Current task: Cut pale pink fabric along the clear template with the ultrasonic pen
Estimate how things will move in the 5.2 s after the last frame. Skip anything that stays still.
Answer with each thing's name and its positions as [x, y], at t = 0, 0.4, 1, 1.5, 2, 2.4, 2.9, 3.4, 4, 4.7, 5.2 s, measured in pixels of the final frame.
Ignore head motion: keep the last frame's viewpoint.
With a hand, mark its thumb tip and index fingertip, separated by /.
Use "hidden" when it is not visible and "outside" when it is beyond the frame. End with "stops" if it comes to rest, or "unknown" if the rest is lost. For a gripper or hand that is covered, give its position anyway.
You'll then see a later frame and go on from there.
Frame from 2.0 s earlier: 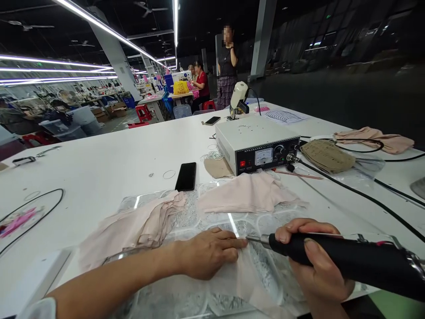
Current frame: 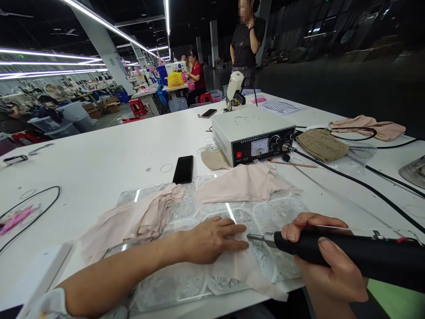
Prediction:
black ultrasonic cutting pen: [345, 253] [342, 250] [354, 260] [356, 261] [356, 261] [351, 259] [355, 262] [353, 263] [356, 266] [360, 276] [352, 275]
left hand: [229, 247]/[247, 246] [230, 247]/[247, 246] [230, 247]/[246, 247] [229, 246]/[247, 247] [230, 246]/[244, 246] [230, 247]/[247, 250] [229, 246]/[242, 247] [229, 247]/[244, 250] [230, 250]/[243, 251] [227, 250]/[245, 255] [229, 255]/[248, 256]
right hand: [320, 239]/[315, 226] [314, 238]/[309, 227] [328, 244]/[320, 233] [331, 246]/[323, 235] [330, 245]/[322, 234] [327, 245]/[320, 234] [328, 244]/[323, 235] [330, 250]/[317, 238] [333, 252]/[319, 242] [334, 259]/[319, 248] [337, 261]/[319, 251]

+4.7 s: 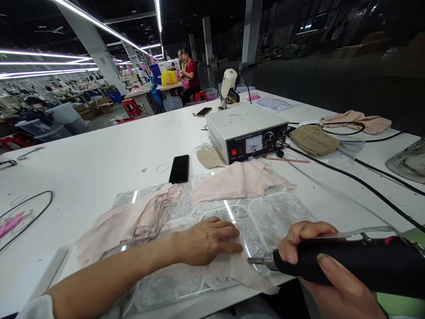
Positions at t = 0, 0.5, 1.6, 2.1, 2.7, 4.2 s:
black ultrasonic cutting pen: [345, 263] [339, 263] [323, 248] [341, 254] [356, 264] [327, 242]
pale pink fabric piece: [230, 264] [234, 266] [234, 265] [231, 255] stops
left hand: [224, 246]/[242, 251] [226, 251]/[244, 252] [224, 250]/[246, 255] [223, 238]/[242, 243] [222, 242]/[241, 243] [224, 245]/[243, 245]
right hand: [322, 249]/[309, 239] [325, 250]/[309, 243] [307, 240]/[300, 231] [320, 240]/[312, 229] [332, 249]/[320, 235] [305, 230]/[299, 220]

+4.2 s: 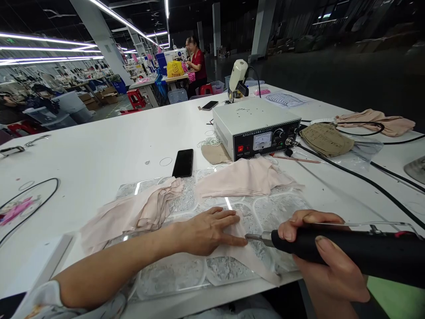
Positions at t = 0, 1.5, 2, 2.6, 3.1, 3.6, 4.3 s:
black ultrasonic cutting pen: [343, 249] [398, 311] [385, 299] [370, 287] [361, 279] [350, 270] [345, 260]
pale pink fabric piece: [231, 250] [225, 235] [222, 233] [220, 234] [219, 233] stops
left hand: [226, 242]/[246, 243] [247, 275]/[256, 264] [246, 279]/[255, 265] stops
right hand: [318, 234]/[311, 224] [378, 295]/[364, 277] unknown

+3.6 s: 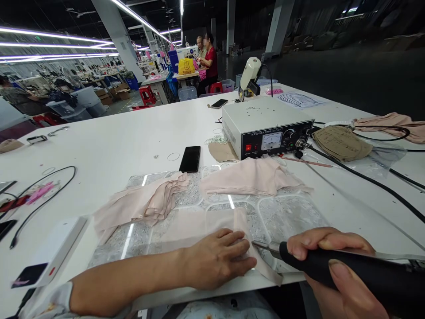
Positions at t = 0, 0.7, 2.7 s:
black ultrasonic cutting pen: [354, 270] [350, 261] hidden
pale pink fabric piece: [220, 226] [219, 226] [230, 228]
left hand: [248, 273]/[254, 262] [249, 272]/[253, 263] [208, 230]/[206, 226]
right hand: [328, 253]/[330, 251] [329, 246]/[326, 238] unknown

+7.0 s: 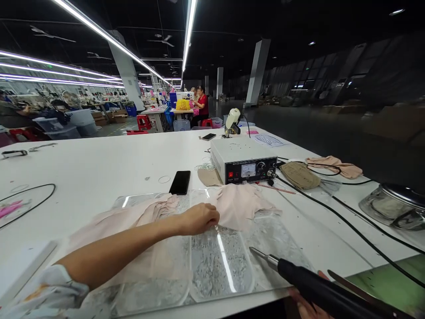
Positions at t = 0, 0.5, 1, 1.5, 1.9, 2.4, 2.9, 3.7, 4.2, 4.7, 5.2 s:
black ultrasonic cutting pen: hidden hidden [345, 286] [321, 262] [315, 256] [313, 255] [313, 255] [313, 254] [312, 253] [307, 248] [302, 241]
pale pink fabric piece: [234, 210] [217, 255] [213, 276] [214, 273] stops
left hand: [214, 221]/[212, 228] [213, 248]/[216, 251] [230, 264]/[240, 250] [229, 257]/[238, 251] [229, 257]/[238, 251] [229, 258]/[237, 253] [229, 257]/[239, 251] [229, 257]/[239, 253] stops

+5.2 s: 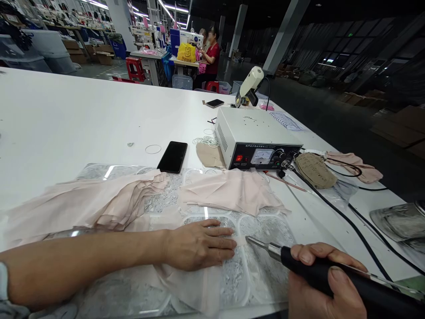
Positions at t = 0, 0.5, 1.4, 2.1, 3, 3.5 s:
black ultrasonic cutting pen: [339, 281] [337, 278] [333, 275] [341, 289] [359, 295] [374, 308]
pale pink fabric piece: [203, 276] [203, 277] [203, 277] [203, 277] [213, 274] [214, 270]
left hand: [224, 265]/[235, 259] [224, 265]/[232, 256] [224, 264]/[232, 256] [224, 264]/[232, 256] [201, 303]/[215, 285] [204, 288]/[214, 276]
right hand: [328, 266]/[332, 265] [322, 263]/[329, 263] [301, 254]/[307, 254] [308, 264]/[313, 265] [316, 262]/[320, 257] [327, 273]/[330, 266]

